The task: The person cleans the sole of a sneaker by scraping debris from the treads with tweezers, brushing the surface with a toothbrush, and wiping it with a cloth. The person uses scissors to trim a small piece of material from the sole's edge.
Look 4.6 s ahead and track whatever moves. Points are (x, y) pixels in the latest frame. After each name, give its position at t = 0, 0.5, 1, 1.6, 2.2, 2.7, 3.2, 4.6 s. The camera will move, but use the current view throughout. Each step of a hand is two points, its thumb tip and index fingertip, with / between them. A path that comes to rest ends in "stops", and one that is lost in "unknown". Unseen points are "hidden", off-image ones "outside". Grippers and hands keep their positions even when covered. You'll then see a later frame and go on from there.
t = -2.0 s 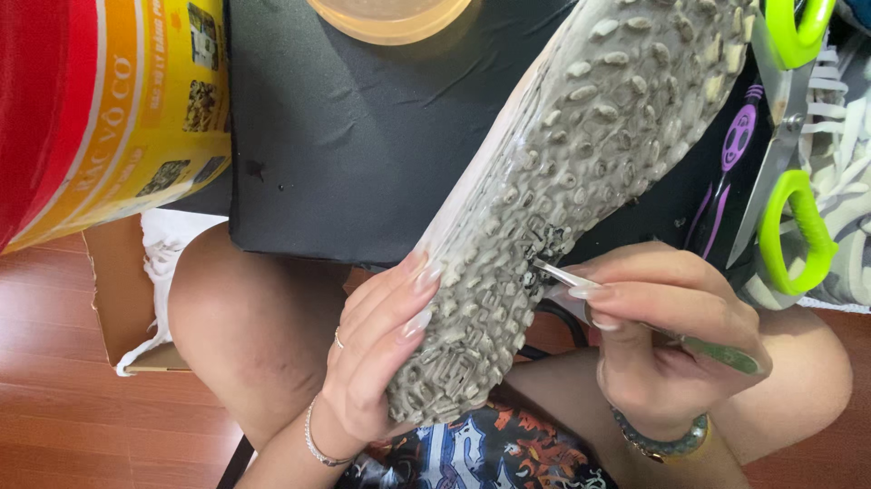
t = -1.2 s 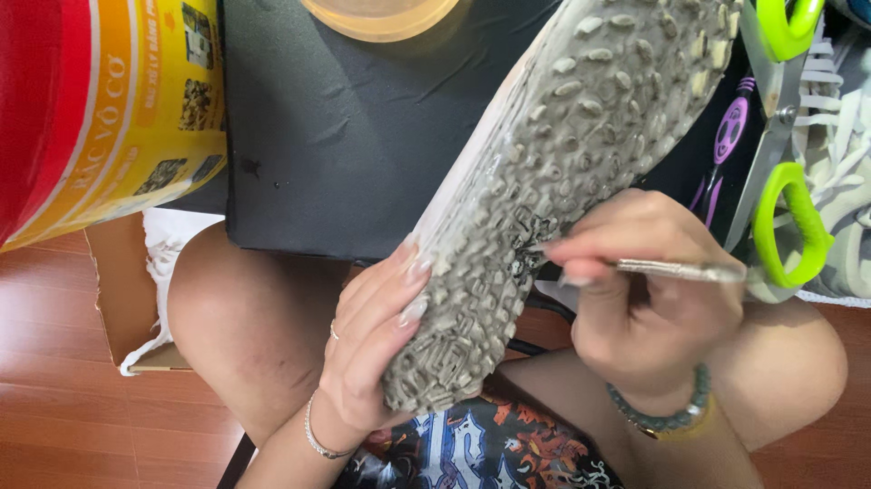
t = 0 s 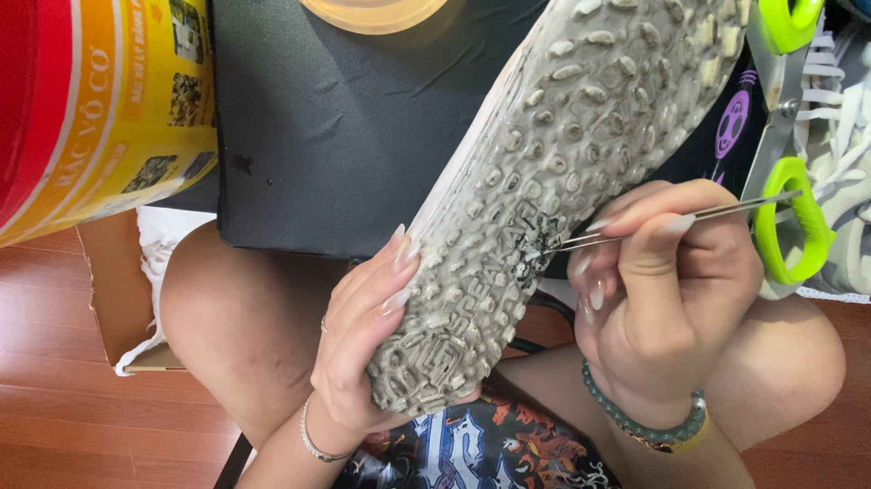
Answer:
dirty white sneaker with studded sole: (542, 174) (534, 170) (527, 160) (525, 160) (536, 169) (536, 169) (542, 172) (528, 159)
metal tweezers: (664, 223) (717, 203) (752, 200) (675, 314) (644, 299) (644, 319) (627, 333) (758, 227)
left hand: (487, 381)/(394, 299) (486, 384)/(384, 296) (480, 380)/(365, 283) (481, 382)/(366, 291) (481, 375)/(388, 301) (480, 369)/(389, 307) (484, 367)/(395, 309) (479, 376)/(372, 294)
right hand: (667, 210)/(625, 243) (705, 191)/(653, 221) (739, 185)/(707, 193) (619, 296)/(626, 258) (589, 278)/(610, 243) (588, 299)/(611, 257) (564, 275)/(609, 264) (712, 209)/(713, 207)

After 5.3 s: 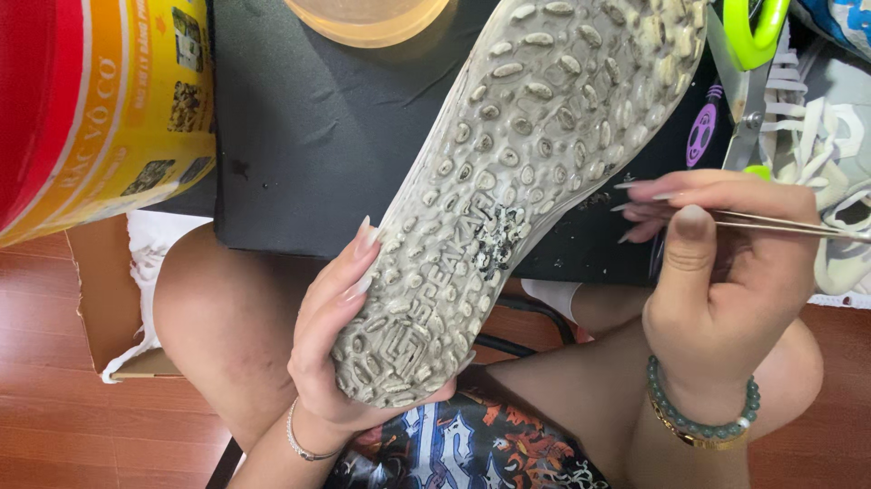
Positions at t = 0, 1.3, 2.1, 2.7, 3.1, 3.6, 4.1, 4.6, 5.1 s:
metal tweezers: (755, 221) (778, 219) (710, 268) (609, 300) (602, 292) (608, 310) (621, 278) (609, 311) (595, 321)
left hand: (464, 382)/(352, 290) (463, 381)/(344, 291) (469, 380)/(357, 303) (475, 377)/(348, 284) (475, 380)/(359, 294) (476, 367)/(336, 288) (478, 379)/(338, 290) (477, 382)/(339, 284) (476, 368)/(344, 291)
right hand: (686, 204)/(700, 201) (736, 210)/(732, 200) (675, 252)/(693, 231) (578, 286)/(586, 261) (571, 269)/(579, 258) (577, 303)/(586, 276) (597, 268)/(591, 259) (572, 311)/(586, 273) (545, 293)/(575, 274)

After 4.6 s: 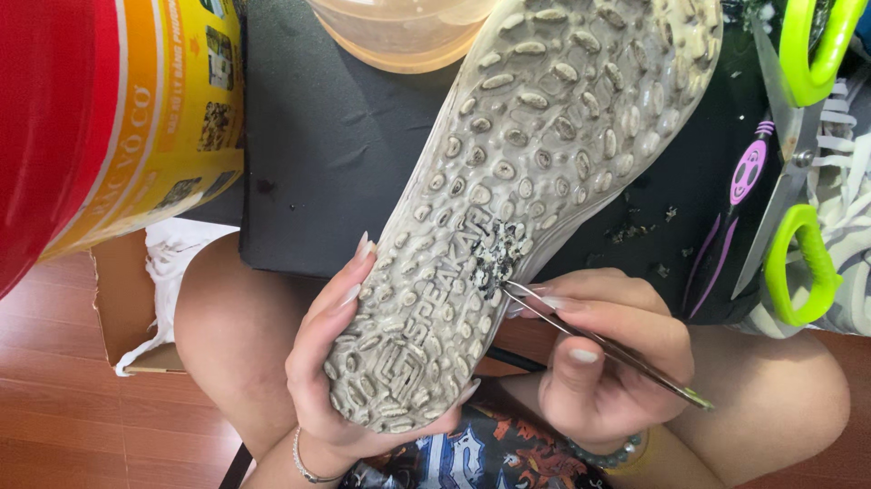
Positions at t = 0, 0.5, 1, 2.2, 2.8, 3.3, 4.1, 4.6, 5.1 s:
metal tweezers: (607, 345) (593, 354) (621, 320) (623, 286) (630, 284) (622, 295) (612, 352) (640, 308) (645, 318)
right hand: (569, 343)/(587, 303) (544, 322)/(575, 304) (592, 304)/(598, 286) (593, 284)/(575, 280) (607, 284)/(584, 278) (587, 295)/(567, 287) (559, 330)/(576, 301) (610, 306)/(603, 288) (633, 321)/(620, 302)

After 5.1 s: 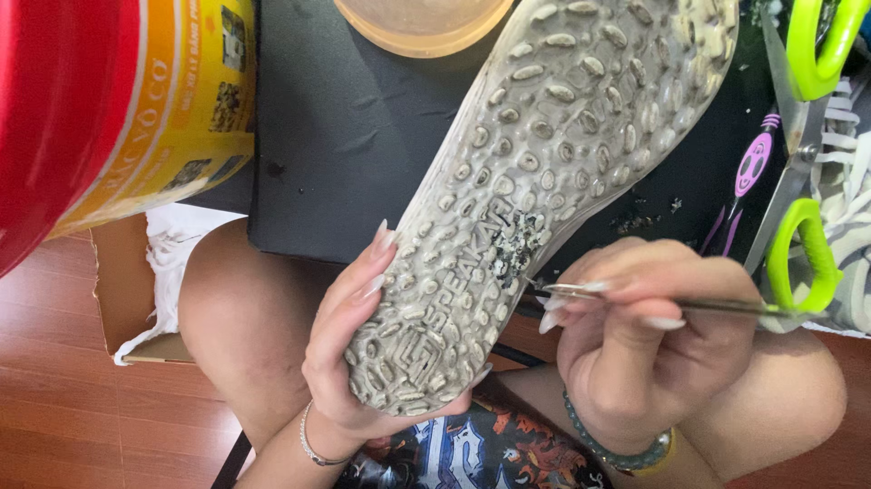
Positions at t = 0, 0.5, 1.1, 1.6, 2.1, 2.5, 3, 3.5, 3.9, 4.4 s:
dirty white sneaker with studded sole: (532, 170) (529, 183) (523, 177) (532, 185) (535, 184) (543, 187) (542, 185) (549, 194) (549, 202) (547, 206)
metal tweezers: (664, 302) (770, 286) (722, 304) (621, 353) (594, 359) (620, 323) (611, 348) (607, 389) (613, 400) (617, 380)
left hand: (479, 402)/(367, 291) (478, 392)/(366, 290) (481, 375)/(371, 288) (482, 391)/(383, 292) (482, 390)/(388, 297) (481, 397)/(389, 299) (479, 399)/(389, 301) (444, 358)/(415, 333) (444, 355)/(419, 345) (448, 350)/(421, 342)
right hand: (654, 303)/(637, 287) (736, 274)/(720, 259) (684, 296)/(679, 266) (580, 329)/(598, 313) (552, 317)/(565, 308) (579, 301)/(588, 287) (569, 319)/(584, 294) (555, 340)/(576, 312) (541, 344)/(562, 307) (540, 299)/(588, 293)

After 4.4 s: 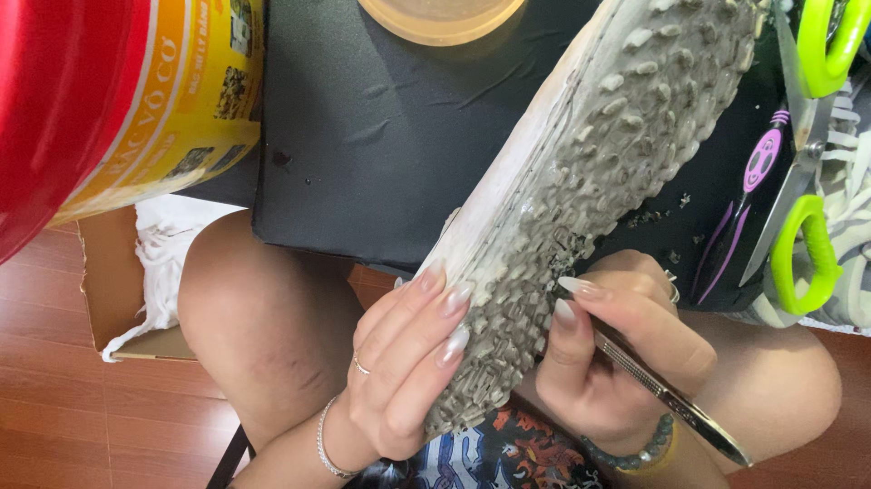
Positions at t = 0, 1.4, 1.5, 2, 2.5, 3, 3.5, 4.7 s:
dirty white sneaker with studded sole: (572, 201) (568, 183) (568, 182) (569, 186) (562, 177) (564, 174) (576, 183) (582, 186)
metal tweezers: (649, 380) (663, 325) (662, 319) (606, 283) (600, 286) (588, 272) (576, 282) (610, 290)
left hand: (466, 350)/(441, 343) (492, 400)/(399, 300) (495, 401)/(397, 300) (490, 402)/(401, 296) (489, 378)/(378, 282) (494, 397)/(388, 287) (487, 398)/(408, 292) (487, 400)/(421, 307)
right hand: (564, 298)/(618, 292) (627, 311)/(664, 285) (623, 303)/(655, 282) (613, 273)/(628, 264) (603, 277)/(639, 269) (600, 268)/(620, 263) (598, 291)/(606, 256) (642, 293)/(632, 267)

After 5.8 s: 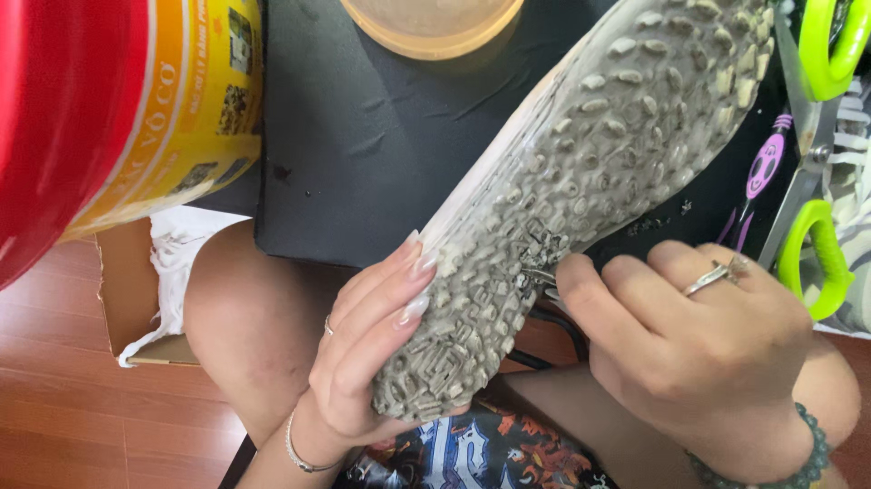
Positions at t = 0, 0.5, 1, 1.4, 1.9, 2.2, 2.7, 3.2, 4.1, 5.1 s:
dirty white sneaker with studded sole: (565, 190) (570, 195) (569, 196) (575, 200) (572, 200) (568, 200) (579, 202) (565, 197) (559, 190) (574, 202)
metal tweezers: (547, 280) (570, 293) (579, 294) (563, 298) (579, 308) (585, 308) (576, 300) (577, 307) (715, 276) (595, 288)
left hand: (480, 393)/(407, 309) (478, 395)/(405, 310) (477, 365)/(412, 318) (436, 351)/(416, 328) (457, 357)/(413, 329) (451, 359)/(410, 330) (431, 354)/(422, 333) (458, 365)/(405, 324) (470, 402)/(397, 306) (438, 352)/(418, 334)
right hand: (597, 284)/(574, 265) (606, 305)/(587, 276) (591, 307)/(595, 281) (620, 328)/(592, 281) (647, 326)/(605, 286) (616, 324)/(600, 276) (645, 330)/(602, 267) (622, 315)/(594, 282) (696, 289)/(684, 228) (598, 300)/(606, 275)

